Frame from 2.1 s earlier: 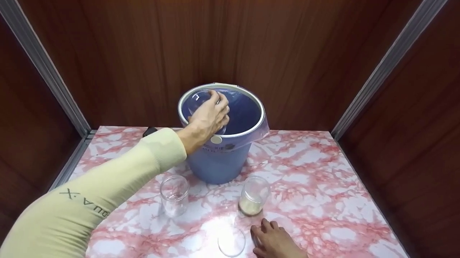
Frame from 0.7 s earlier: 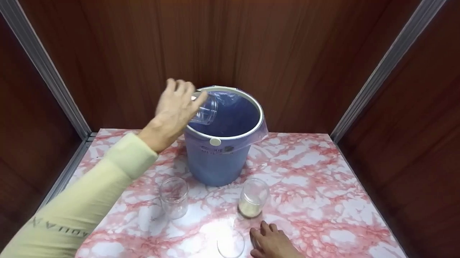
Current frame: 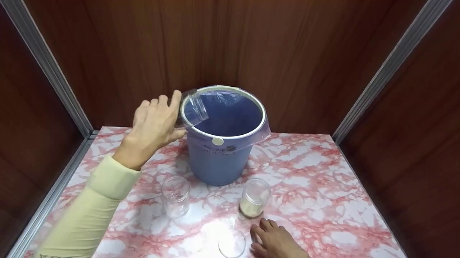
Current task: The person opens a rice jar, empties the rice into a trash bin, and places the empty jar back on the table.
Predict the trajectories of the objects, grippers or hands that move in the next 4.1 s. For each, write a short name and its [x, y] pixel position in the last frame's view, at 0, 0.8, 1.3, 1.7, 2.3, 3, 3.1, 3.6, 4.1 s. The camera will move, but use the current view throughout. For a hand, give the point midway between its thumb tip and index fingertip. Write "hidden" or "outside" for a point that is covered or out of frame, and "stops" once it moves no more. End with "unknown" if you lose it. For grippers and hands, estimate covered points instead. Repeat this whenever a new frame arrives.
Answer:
empty clear plastic jar: [185, 113] [182, 132] [201, 164] [218, 190] [216, 201] [212, 201] stops
left hand: [186, 112] [185, 135] [205, 164] [220, 190] [218, 201] [215, 202] [214, 202] [214, 196] [223, 191]
right hand: [255, 235] [257, 212] [258, 197] [256, 189] [253, 187] [249, 187] [249, 187] [252, 185] [257, 183]

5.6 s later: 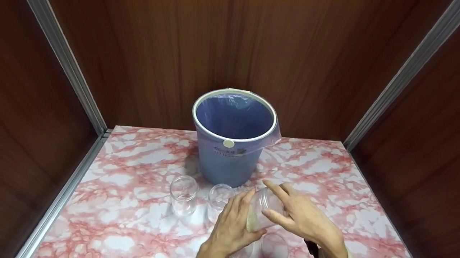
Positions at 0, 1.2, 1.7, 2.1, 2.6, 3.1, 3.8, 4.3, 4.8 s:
clear plastic rice jar: [262, 211] [255, 221] [253, 213] [252, 218] [251, 214] [254, 218] [230, 192] [210, 165] [199, 143]
clear round jar lid: [272, 204] [266, 216] [268, 209] [264, 213] [268, 211] [271, 209] [283, 209] [294, 225] [301, 238]
left hand: [265, 210] [255, 220] [252, 213] [252, 218] [250, 213] [254, 215] [232, 191] [212, 164] [201, 143]
right hand: [267, 195] [265, 216] [262, 199] [263, 215] [262, 198] [264, 208] [281, 204] [289, 217] [295, 233]

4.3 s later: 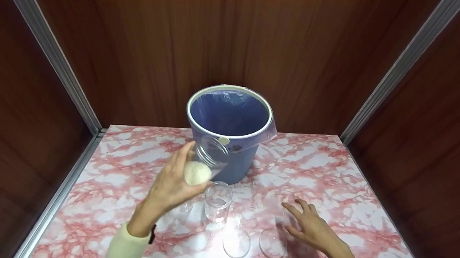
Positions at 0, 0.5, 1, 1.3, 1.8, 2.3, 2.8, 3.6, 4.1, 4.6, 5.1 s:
clear plastic rice jar: [205, 163] [193, 141] [190, 127] [189, 123] [189, 116] [191, 114] [194, 111] [199, 112] [200, 111] [203, 111] [206, 111]
clear round jar lid: [291, 221] [299, 233] [303, 240] stops
left hand: [207, 162] [195, 141] [192, 127] [191, 122] [192, 115] [194, 112] [196, 109] [199, 109] [200, 109] [200, 111] [203, 112]
right hand: [286, 213] [293, 228] [294, 236] [293, 237] [294, 238] stops

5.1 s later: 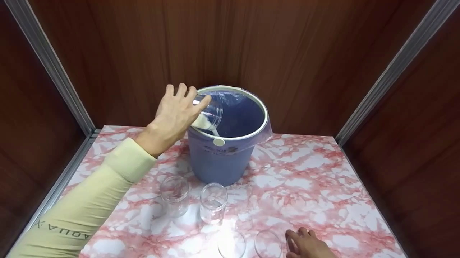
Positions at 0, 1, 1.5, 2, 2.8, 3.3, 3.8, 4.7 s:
clear plastic rice jar: [201, 112] [213, 112] [214, 109] [206, 108] [214, 105] [238, 117] [258, 163] [261, 206]
left hand: [198, 113] [217, 107] [224, 112] [220, 112] [217, 103] [238, 122] [259, 165] [262, 204]

